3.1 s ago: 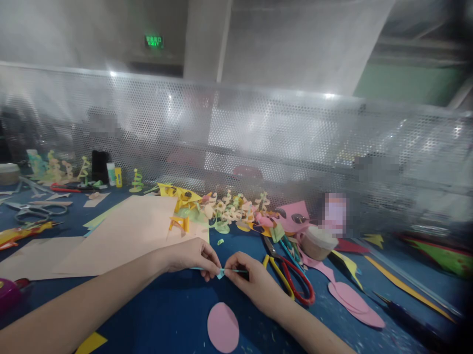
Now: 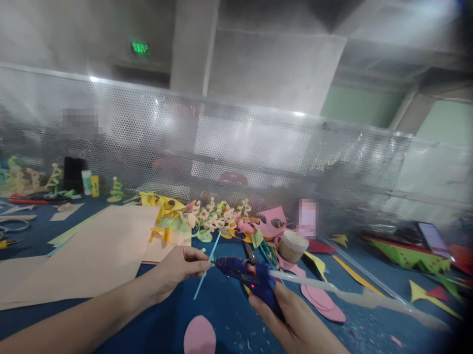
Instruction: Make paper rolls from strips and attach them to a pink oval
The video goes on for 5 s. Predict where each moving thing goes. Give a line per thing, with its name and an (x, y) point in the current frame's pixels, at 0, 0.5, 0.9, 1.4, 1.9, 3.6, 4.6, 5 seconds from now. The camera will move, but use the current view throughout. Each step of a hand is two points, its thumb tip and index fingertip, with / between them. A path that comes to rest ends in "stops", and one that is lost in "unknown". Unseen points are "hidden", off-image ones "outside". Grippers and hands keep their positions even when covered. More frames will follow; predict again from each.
light blue paper roll: (208, 265) (207, 266) (207, 265) (207, 266) (207, 268) (214, 279) (215, 292) (216, 289)
dark blue hot glue gun: (250, 276) (249, 275) (250, 277) (249, 281) (254, 281) (373, 320) stops
left hand: (214, 264)/(210, 264) (214, 264)/(210, 263) (214, 264)/(210, 263) (213, 263)/(210, 262) (214, 266)/(211, 264) (219, 283)/(216, 282) (217, 291)/(216, 294) (216, 297)/(220, 305)
right hand: (259, 304)/(243, 281) (258, 308)/(245, 284) (260, 309)/(246, 295) (260, 310)/(246, 284) (266, 319)/(253, 292) (300, 296)/(310, 307) (221, 286)/(216, 286) (224, 279)/(218, 281)

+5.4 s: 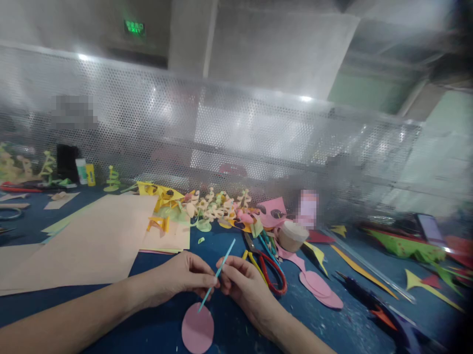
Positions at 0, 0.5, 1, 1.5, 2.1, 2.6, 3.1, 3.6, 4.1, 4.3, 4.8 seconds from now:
light blue paper roll: (217, 275) (219, 269) (218, 267) (215, 267) (219, 263) (217, 268) (219, 273) (218, 271) (220, 270) stops
left hand: (220, 282)/(219, 292) (215, 278)/(219, 285) (216, 275)/(219, 285) (222, 268)/(219, 282) (216, 268)/(219, 278) (214, 272)/(216, 277) (221, 282)/(217, 285) (222, 281)/(218, 290) (220, 288)/(220, 288) (219, 286)/(217, 286) (217, 284)/(219, 284)
right hand: (222, 264)/(217, 265) (221, 264)/(218, 263) (221, 260)/(218, 262) (220, 262)/(213, 262) (220, 262)/(215, 263) (217, 266)/(217, 270) (217, 265)/(219, 275) (219, 262)/(217, 271) (220, 259)/(216, 272) (223, 255)/(212, 266) (219, 263)/(215, 266)

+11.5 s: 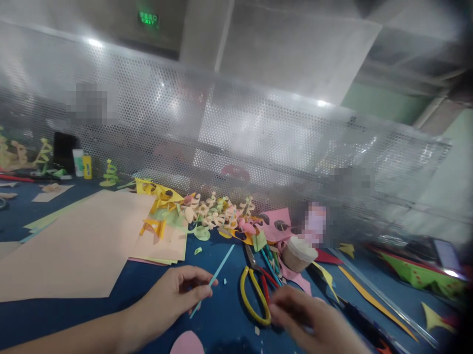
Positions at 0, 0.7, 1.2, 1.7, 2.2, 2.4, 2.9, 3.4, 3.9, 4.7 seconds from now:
light blue paper roll: (212, 281) (213, 287) (213, 286) (209, 276) (203, 271) (202, 271) (194, 271) (193, 253) (202, 268) (204, 270)
scissors with red and yellow handles: (259, 282) (259, 282) (259, 282) (256, 295) (269, 292) (275, 291) (270, 288) (257, 299) (255, 304) (257, 304)
left hand: (214, 289)/(215, 287) (212, 298)/(207, 303) (215, 297)/(208, 305) (213, 285)/(213, 275) (209, 276)/(208, 273) (207, 268)/(206, 274) (199, 259)/(199, 272) (196, 245)/(198, 258) (206, 262)/(206, 281) (208, 266)/(204, 284)
right hand: (275, 310)/(279, 319) (211, 285)/(214, 291) (214, 282)/(211, 291) (243, 269)/(245, 272) unknown

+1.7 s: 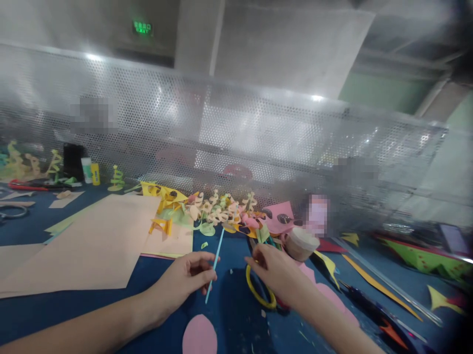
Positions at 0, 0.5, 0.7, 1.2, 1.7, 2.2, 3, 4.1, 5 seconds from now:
light blue paper roll: (215, 265) (210, 260) (209, 261) (201, 261) (199, 244) (209, 257) stops
scissors with red and yellow handles: (260, 280) (272, 277) (277, 276) (270, 269) (259, 280) (257, 284) stops
left hand: (219, 272)/(219, 264) (215, 264)/(214, 262) (213, 257)/(212, 263) (205, 250)/(206, 262) (202, 237)/(204, 249) (212, 252)/(212, 268) (214, 255)/(211, 271) (214, 255)/(211, 271) (215, 253)/(215, 266)

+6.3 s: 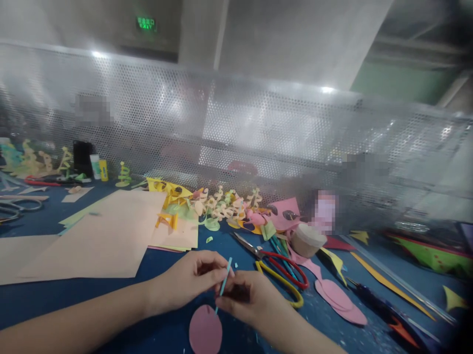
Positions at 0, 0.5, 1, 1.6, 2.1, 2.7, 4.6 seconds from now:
light blue paper roll: (224, 283) (213, 304) (215, 283) (234, 268) (229, 279) (240, 271) (234, 266)
pink paper oval: (205, 330) (205, 330) (205, 330) (205, 330) (213, 315) (231, 288) (233, 290)
left hand: (229, 266)/(230, 279) (218, 254)/(217, 284) (215, 251)/(222, 256) (221, 280)/(223, 276) (215, 334)/(223, 298) (235, 309)/(235, 287) (233, 275)/(233, 279)
right hand: (216, 300)/(217, 307) (209, 317)/(200, 323) (215, 293)/(207, 300) (227, 269)/(228, 284) (225, 278)/(223, 290) (237, 271)/(233, 279) unknown

